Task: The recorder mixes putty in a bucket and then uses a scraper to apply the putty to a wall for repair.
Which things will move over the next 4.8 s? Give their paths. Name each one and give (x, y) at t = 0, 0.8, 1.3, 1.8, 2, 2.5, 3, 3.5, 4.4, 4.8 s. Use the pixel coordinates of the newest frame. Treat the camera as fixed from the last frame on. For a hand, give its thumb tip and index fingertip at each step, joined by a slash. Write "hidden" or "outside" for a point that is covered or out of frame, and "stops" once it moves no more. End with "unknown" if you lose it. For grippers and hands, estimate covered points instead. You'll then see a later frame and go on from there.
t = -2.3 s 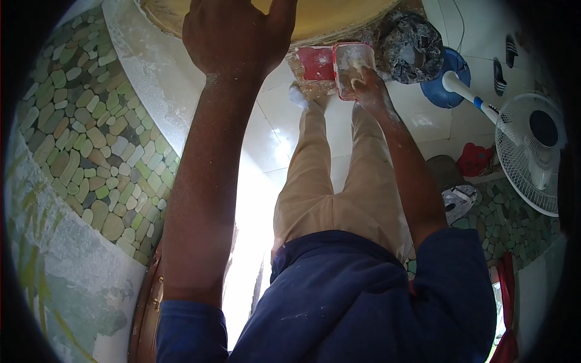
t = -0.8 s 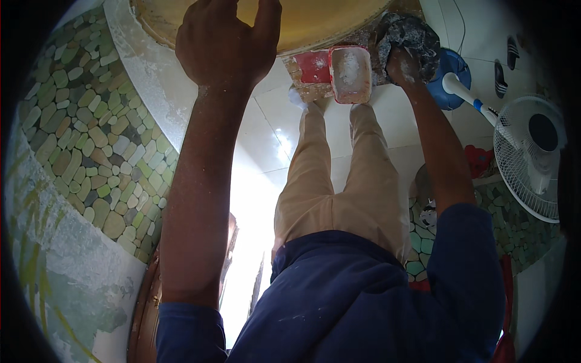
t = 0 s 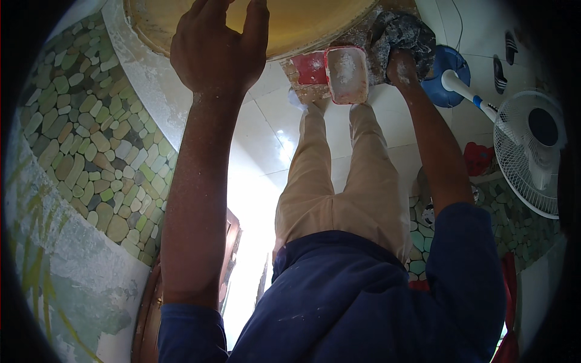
right hand: (391, 57)/(391, 57) (410, 57)/(412, 52) (402, 74)/(399, 62) (354, 91)/(354, 82) (353, 91)/(354, 84) (352, 91)/(352, 84) (350, 91)/(346, 82) (353, 87)/(350, 80) (355, 85)/(355, 76) (355, 83)/(356, 77)

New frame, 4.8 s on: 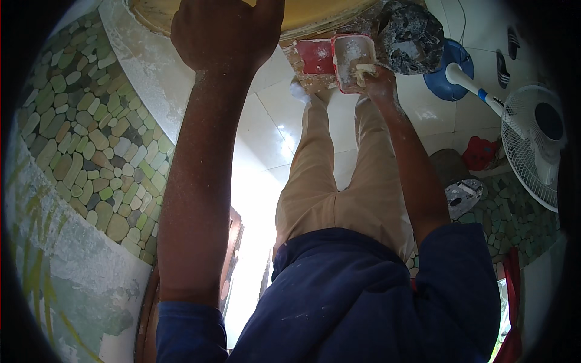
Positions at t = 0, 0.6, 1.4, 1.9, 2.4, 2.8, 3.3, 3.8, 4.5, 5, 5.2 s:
right hand: (362, 73)/(363, 67) (362, 72)/(361, 66) (364, 73)/(365, 62) (365, 68)/(366, 58) (362, 64)/(363, 56) (360, 60)/(360, 61) (354, 65)/(360, 57) (365, 64)/(360, 56) (402, 52)/(401, 47) (384, 55)/(387, 46) (387, 53)/(390, 47)

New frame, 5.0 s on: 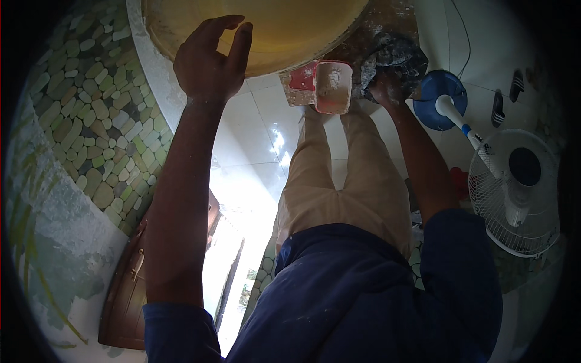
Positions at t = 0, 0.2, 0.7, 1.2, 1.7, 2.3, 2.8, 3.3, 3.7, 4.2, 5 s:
right hand: (370, 80)/(374, 72) (372, 78)/(376, 74) (377, 70)/(382, 67) (380, 70)/(387, 71) (377, 73)/(385, 74) (379, 74)/(380, 73) (394, 71)/(402, 72) (382, 90)/(384, 83) (340, 94)/(345, 85) (334, 100)/(343, 91) (346, 82)/(352, 75)

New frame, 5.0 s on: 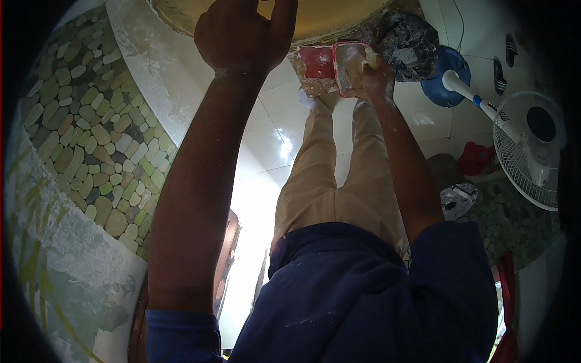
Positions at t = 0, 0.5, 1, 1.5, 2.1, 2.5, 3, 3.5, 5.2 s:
black plastic bag of putty powder: (408, 46) (408, 46) (408, 46) (406, 41) (407, 42) (404, 43) (405, 43) (408, 42) (423, 58)
right hand: (364, 63)/(368, 57) (361, 58)/(356, 51) (408, 59)/(410, 51) (394, 56)/(396, 56) (388, 55)/(389, 56) (399, 53)/(400, 52) (415, 45)/(416, 44) (420, 45)/(423, 37) (442, 48)/(443, 36)

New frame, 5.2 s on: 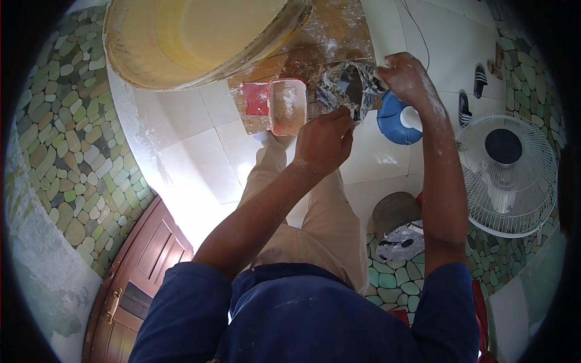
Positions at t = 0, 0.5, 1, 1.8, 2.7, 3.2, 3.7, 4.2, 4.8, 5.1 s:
black plastic bag of putty powder: (349, 89) (346, 88) (339, 85) (347, 88) (347, 92) (348, 92) (329, 90) stops
left hand: (350, 132)/(349, 130) (341, 140)/(342, 124) (341, 152)/(336, 121) (244, 126)/(232, 100) (176, 46)/(178, 40) (175, 46)/(179, 42) (177, 47)/(180, 43) stops
right hand: (378, 77)/(383, 65) (383, 78)/(392, 69) (337, 94)/(336, 87) (330, 99)/(332, 94) (338, 91)/(344, 86) (341, 93)/(347, 88) (356, 113)/(354, 102) (298, 109)/(301, 99) (303, 111)/(307, 103) (303, 103)/(306, 96)

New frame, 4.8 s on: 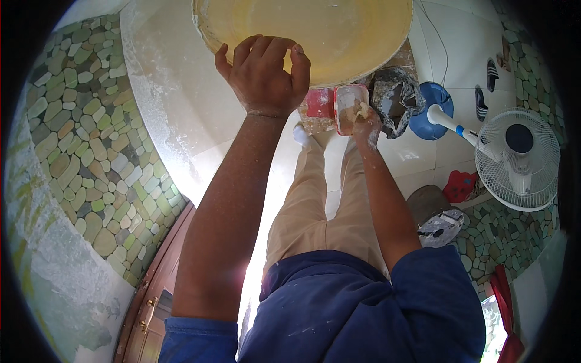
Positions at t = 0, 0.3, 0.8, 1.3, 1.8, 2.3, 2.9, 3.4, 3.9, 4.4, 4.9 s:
right hand: (360, 113)/(362, 106) (361, 106)/(363, 100) (355, 101)/(357, 95) (359, 98)/(358, 94) (363, 100)/(360, 93) (386, 118)/(382, 105) (375, 107)/(376, 105) (376, 104)/(376, 105) (374, 100)/(375, 100) (386, 110)/(389, 106) (381, 120)/(381, 112)

